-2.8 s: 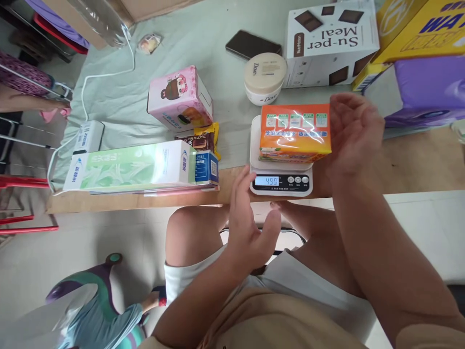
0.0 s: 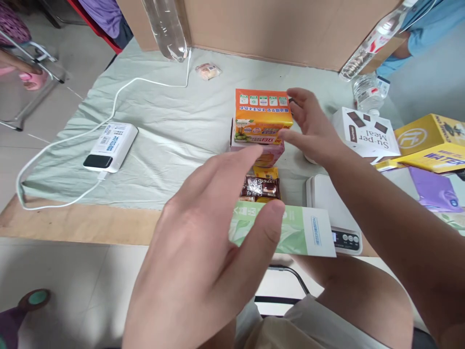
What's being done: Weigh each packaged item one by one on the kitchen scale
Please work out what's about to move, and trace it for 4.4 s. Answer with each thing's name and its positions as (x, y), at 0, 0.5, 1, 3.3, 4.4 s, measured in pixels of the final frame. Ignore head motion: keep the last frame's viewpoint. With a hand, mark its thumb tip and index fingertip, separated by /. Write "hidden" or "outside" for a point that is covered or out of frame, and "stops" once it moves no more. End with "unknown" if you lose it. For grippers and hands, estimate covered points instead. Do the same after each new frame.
dark green pump bottle: hidden outside outside hidden (436, 178)

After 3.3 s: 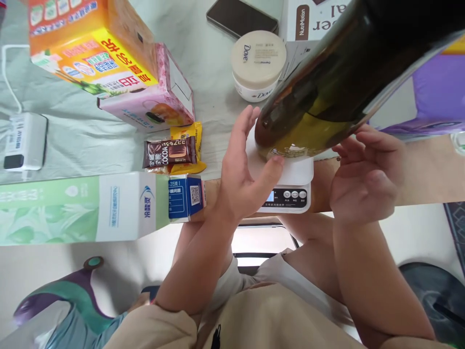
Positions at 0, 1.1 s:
right hand: (369, 171)/(360, 140) (328, 184)/(350, 143)

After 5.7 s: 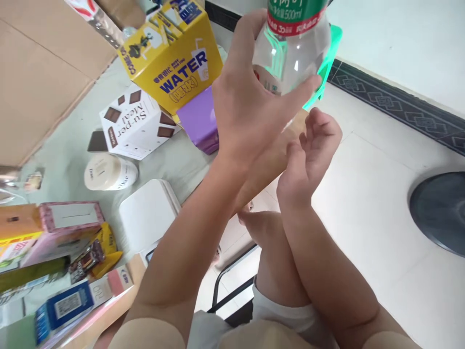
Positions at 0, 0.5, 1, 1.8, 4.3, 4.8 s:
clear bottle with green label: (292, 44) (33, 269) (3, 280) (18, 281) outside outside
left hand: (311, 84)/(282, 42) (98, 295)/(42, 252) (77, 304)/(23, 267) (53, 310)/(36, 266) outside unknown
right hand: (290, 148)/(310, 115) (119, 274)/(114, 237) unknown

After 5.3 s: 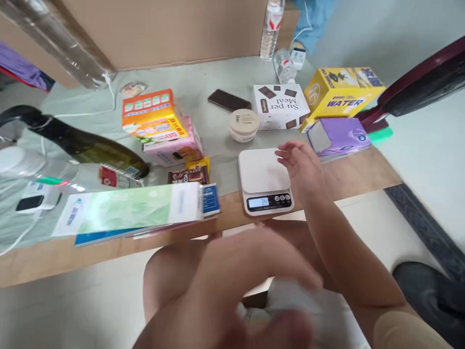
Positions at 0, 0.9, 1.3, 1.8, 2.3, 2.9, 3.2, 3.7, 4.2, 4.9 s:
round cream Dove jar: (244, 124) (249, 121) (268, 112) (275, 156) (276, 156) (276, 156) (276, 156) (276, 156) (276, 158) (246, 134)
right hand: (293, 147)/(288, 148) (295, 144)/(285, 151) (314, 146)/(297, 147) (311, 156)/(292, 155) (315, 166)/(301, 151) (309, 179)/(305, 151) (303, 180)/(304, 152) (292, 167)/(299, 146) (265, 179)/(277, 154) (239, 154)/(256, 124)

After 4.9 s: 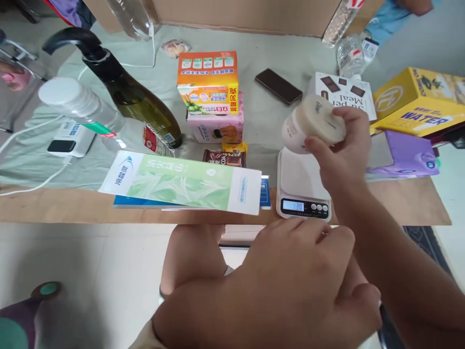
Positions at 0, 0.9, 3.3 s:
round cream Dove jar: (314, 124) (251, 90) (267, 91)
left hand: (383, 308)/(349, 274) (355, 269)/(328, 248) (334, 87)/(325, 89)
right hand: (299, 145)/(327, 115) (260, 87)/(262, 80) (368, 156)/(364, 150)

